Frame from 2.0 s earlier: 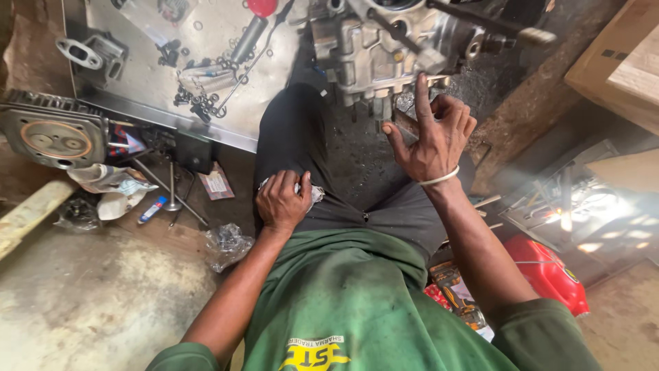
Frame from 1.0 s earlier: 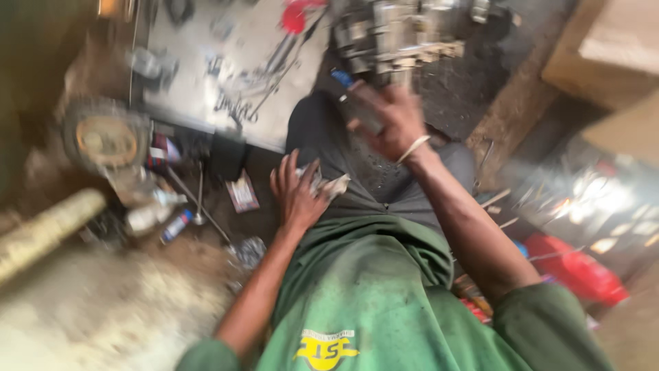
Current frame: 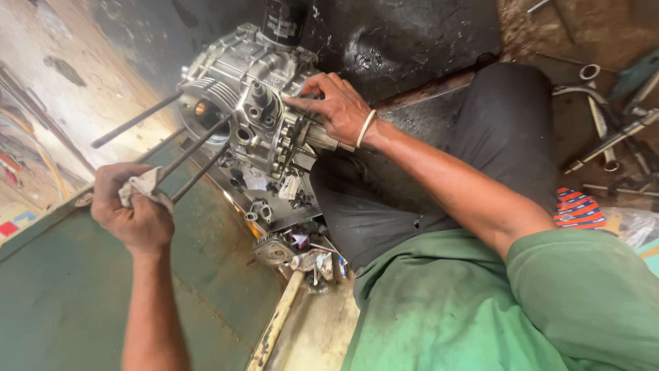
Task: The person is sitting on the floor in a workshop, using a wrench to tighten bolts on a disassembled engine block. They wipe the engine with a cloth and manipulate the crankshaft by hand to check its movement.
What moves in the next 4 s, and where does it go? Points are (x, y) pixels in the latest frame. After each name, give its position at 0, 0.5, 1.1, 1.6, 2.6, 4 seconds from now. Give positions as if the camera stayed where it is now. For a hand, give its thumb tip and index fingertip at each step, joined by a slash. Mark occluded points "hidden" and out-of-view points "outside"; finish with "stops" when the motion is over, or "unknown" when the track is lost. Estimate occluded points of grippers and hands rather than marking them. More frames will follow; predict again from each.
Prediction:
silver engine block with long studs: (252, 103) (252, 100) (251, 94) (243, 105) (250, 122) (238, 102)
dirty grey-white rag: (142, 189) (129, 179) (118, 183) (121, 173) (135, 183) (106, 171)
left hand: (133, 189)/(145, 176) (121, 188)/(134, 168) (108, 190)/(123, 171) (115, 182)/(111, 155) (109, 184)/(116, 170) (92, 155)/(107, 157)
right hand: (327, 107)/(285, 100) (345, 93)/(306, 87) (339, 93)/(322, 73) (323, 69)/(318, 91) (312, 83)/(302, 111) (322, 84)/(303, 112)

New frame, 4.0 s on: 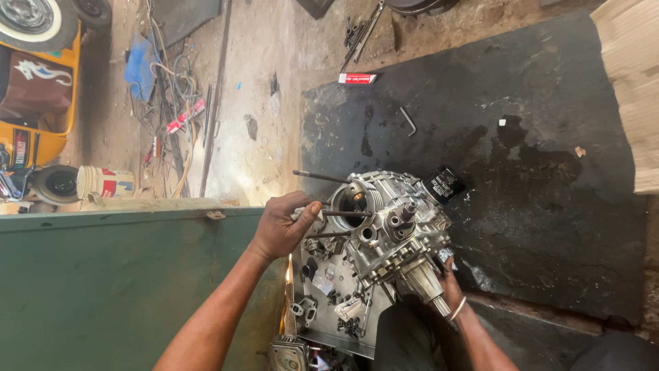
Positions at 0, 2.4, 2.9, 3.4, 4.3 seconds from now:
silver engine block with long studs: (389, 227) hidden hidden (375, 272) (375, 272)
dirty grey-white rag: (312, 216) hidden hidden outside hidden
right hand: (450, 258)/(417, 263) (398, 290)/(389, 295) (387, 296)/(372, 289) outside (418, 259)/(418, 252)

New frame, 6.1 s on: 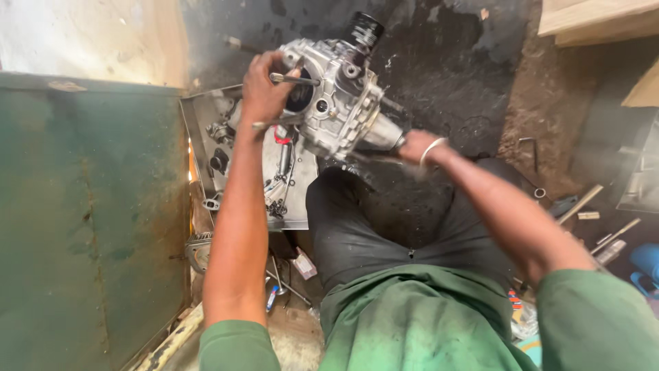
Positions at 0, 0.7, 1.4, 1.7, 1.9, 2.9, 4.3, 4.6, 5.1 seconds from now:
silver engine block with long studs: (332, 95) (357, 35) (357, 62) (347, 121) (337, 156) (362, 119) (357, 110) (351, 124) (351, 124)
dirty grey-white rag: (410, 157) (450, 114) (456, 183) (471, 205) (446, 210) (385, 191) (384, 193) (441, 182) (393, 224)
left hand: (300, 73)/(284, 55) (331, 52)/(315, 60) (310, 78)/(262, 29) (331, 98)/(279, 86) (338, 121)/(284, 133) (379, 128)/(375, 114) (348, 132)/(359, 125) (319, 145)/(325, 138) (368, 228)/(370, 213)
right hand: (403, 150)/(407, 149) (465, 104)/(455, 101) (462, 163)/(449, 168) (514, 189)/(481, 194) (472, 191)/(450, 187) (376, 172)/(392, 171) (369, 178)/(374, 166) (434, 184)/(431, 167) (416, 228)/(413, 205)

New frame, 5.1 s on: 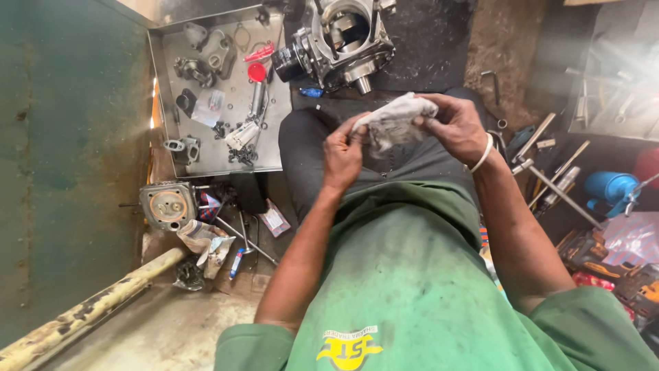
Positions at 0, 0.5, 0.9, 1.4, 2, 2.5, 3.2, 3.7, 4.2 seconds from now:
dirty grey-white rag: (393, 122) (342, 137) (357, 122) (393, 90) (400, 106) (381, 111) (393, 115) (375, 73) (350, 17)
left hand: (368, 125)/(370, 114) (321, 111)/(341, 102) (329, 117)/(334, 105) (348, 92)/(360, 92) (391, 101)/(384, 85) (351, 111)/(364, 100) (350, 127)/(354, 113) (355, 115)/(353, 86) (305, 84)/(306, 81)
right hand: (417, 121)/(414, 101) (447, 92)/(444, 91) (383, 124)/(382, 112) (434, 59)/(434, 63) (425, 67)/(430, 71) (438, 92)/(425, 81) (423, 86)/(423, 79) (412, 75)/(406, 48) outside

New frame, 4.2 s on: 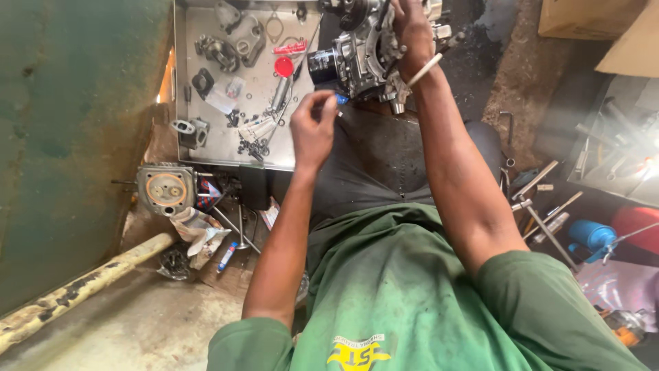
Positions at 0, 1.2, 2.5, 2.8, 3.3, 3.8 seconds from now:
silver engine block with long studs: (376, 49) (376, 49) (376, 49) (376, 49) (407, 31) (450, 52)
dirty grey-white rag: (393, 41) (391, 48) (401, 35) (432, 23) stops
left hand: (335, 97)/(335, 94) (342, 68)/(338, 58) (369, 74)/(340, 39) (433, 57)/outside (388, 12)/outside (387, 10)/outside
right hand: outside (443, 44)/(448, 32) (445, 55)/(434, 30) (497, 8)/outside outside (556, 57)/(552, 41)

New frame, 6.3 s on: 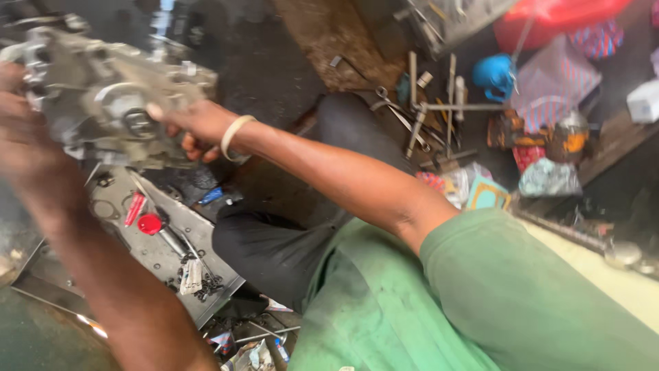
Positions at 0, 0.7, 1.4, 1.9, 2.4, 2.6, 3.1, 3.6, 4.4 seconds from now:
silver engine block with long studs: (118, 101) (124, 85) stops
right hand: (156, 111)/(178, 138) (473, 127)/(473, 131) (406, 116)/(411, 106) (386, 150)/(387, 111) (374, 152)/(376, 125) (413, 155)/(416, 133) (467, 128)/(474, 122) (465, 132)/(468, 129) (456, 146)/(457, 147)

